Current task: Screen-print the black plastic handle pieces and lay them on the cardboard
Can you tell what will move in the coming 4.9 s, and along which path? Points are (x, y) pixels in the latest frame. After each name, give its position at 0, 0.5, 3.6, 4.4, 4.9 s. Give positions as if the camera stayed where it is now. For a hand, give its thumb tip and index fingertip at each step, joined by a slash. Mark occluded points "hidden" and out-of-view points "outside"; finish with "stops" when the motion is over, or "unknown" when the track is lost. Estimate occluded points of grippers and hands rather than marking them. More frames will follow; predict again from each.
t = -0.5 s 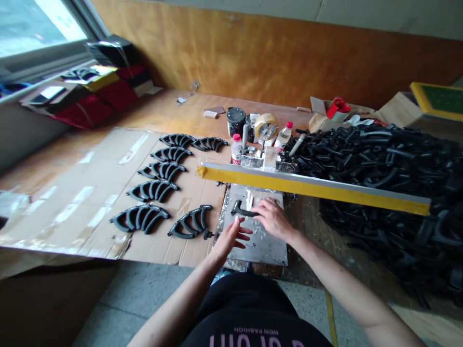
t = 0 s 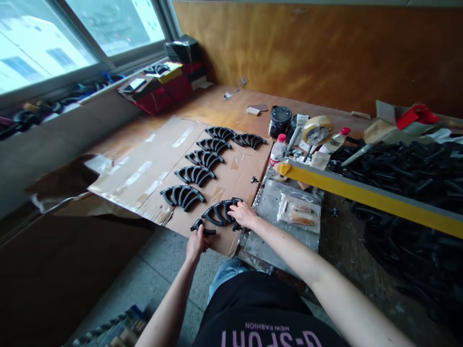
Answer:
bunch of nested black handles: (226, 211) (223, 202) (246, 152) stops
black plastic handle: (203, 227) (204, 210) hidden hidden hidden
black plastic handle: hidden hidden (338, 238) (295, 211) (295, 208)
left hand: (204, 224)/(208, 238) (211, 211)/(213, 221) (247, 201)/(244, 195) (248, 200)/(246, 198) (273, 168)/(277, 163)
right hand: (229, 213)/(230, 211) (230, 207)/(233, 206) (350, 253)/(340, 239) (301, 216)/(296, 212) (295, 208)/(301, 198)

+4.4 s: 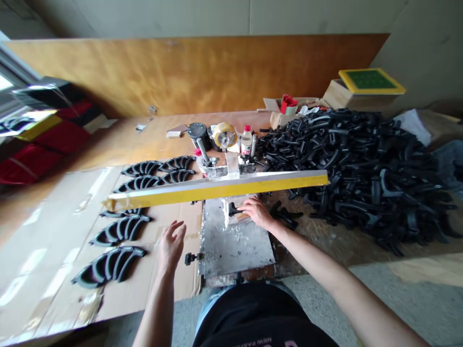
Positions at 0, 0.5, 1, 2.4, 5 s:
screen printing frame: (224, 188) (227, 187) (233, 219) (235, 231) (239, 227)
small squeegee: (232, 163) (232, 163) (232, 163) (235, 174) (240, 208)
black plastic handle: (236, 210) (236, 208) hidden hidden (180, 242)
left hand: (185, 226)/(185, 224) (173, 189)/(183, 180) (177, 210)/(191, 208) (190, 220)/(197, 216) (203, 233)/(203, 227)
right hand: (243, 212)/(238, 211) (234, 207)/(238, 196) (271, 183)/(268, 182) (238, 177)/(232, 163) (242, 211)/(241, 216)

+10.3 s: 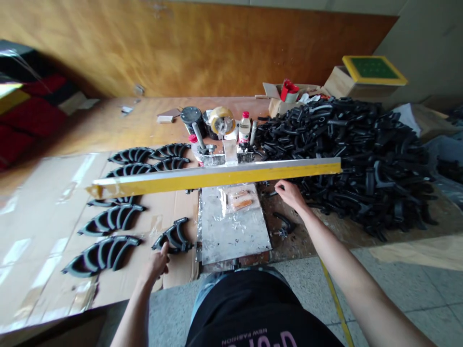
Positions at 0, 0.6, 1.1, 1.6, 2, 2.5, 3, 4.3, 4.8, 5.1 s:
screen printing frame: (223, 176) (232, 173) (237, 217) (236, 216) (236, 217) (239, 181) (223, 176) (234, 179) (236, 216) (236, 216)
small squeegee: (230, 152) (230, 152) (230, 152) (237, 199) (233, 199) (229, 153) (229, 153) (229, 153) (231, 168) (231, 200)
black plastic handle: (273, 193) (230, 201) hidden hidden hidden hidden (208, 224) hidden (152, 257) (152, 257)
left hand: (169, 242)/(171, 257) (159, 180)/(178, 187) (198, 221)/(195, 212) (202, 223)/(200, 216) (201, 223)/(198, 215) (166, 183)/(176, 176) (207, 223)/(217, 229) (160, 178)/(179, 173) (201, 221)/(196, 212) (202, 221)/(198, 214)
right hand: (275, 191)/(272, 189) (229, 210)/(225, 196) (252, 170)/(252, 158) (240, 202)/(238, 205) (234, 199)/(229, 198) (264, 167)/(264, 164) (229, 223)/(225, 223) (236, 199)/(234, 190) (238, 174)/(237, 162) (237, 199)/(235, 201)

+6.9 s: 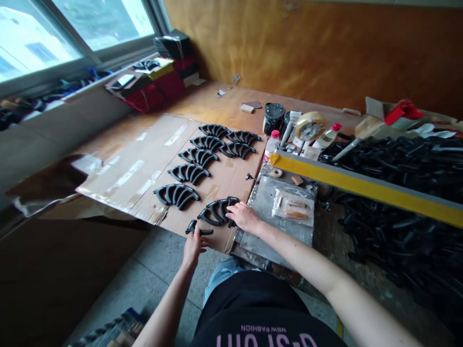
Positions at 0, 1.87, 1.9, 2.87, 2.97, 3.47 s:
screen printing frame: (358, 185) (279, 190) (277, 189) (292, 178) (292, 178) (310, 180)
left hand: (201, 225)/(207, 234) (223, 192)/(221, 191) (224, 193)/(221, 192) (245, 201)/(241, 197) (244, 200)/(240, 197) (263, 154)/(270, 156)
right hand: (226, 216)/(227, 212) (323, 210)/(322, 205) (332, 214)/(331, 208) (305, 212)/(296, 209) (303, 211)/(295, 209) (282, 209)/(286, 194)

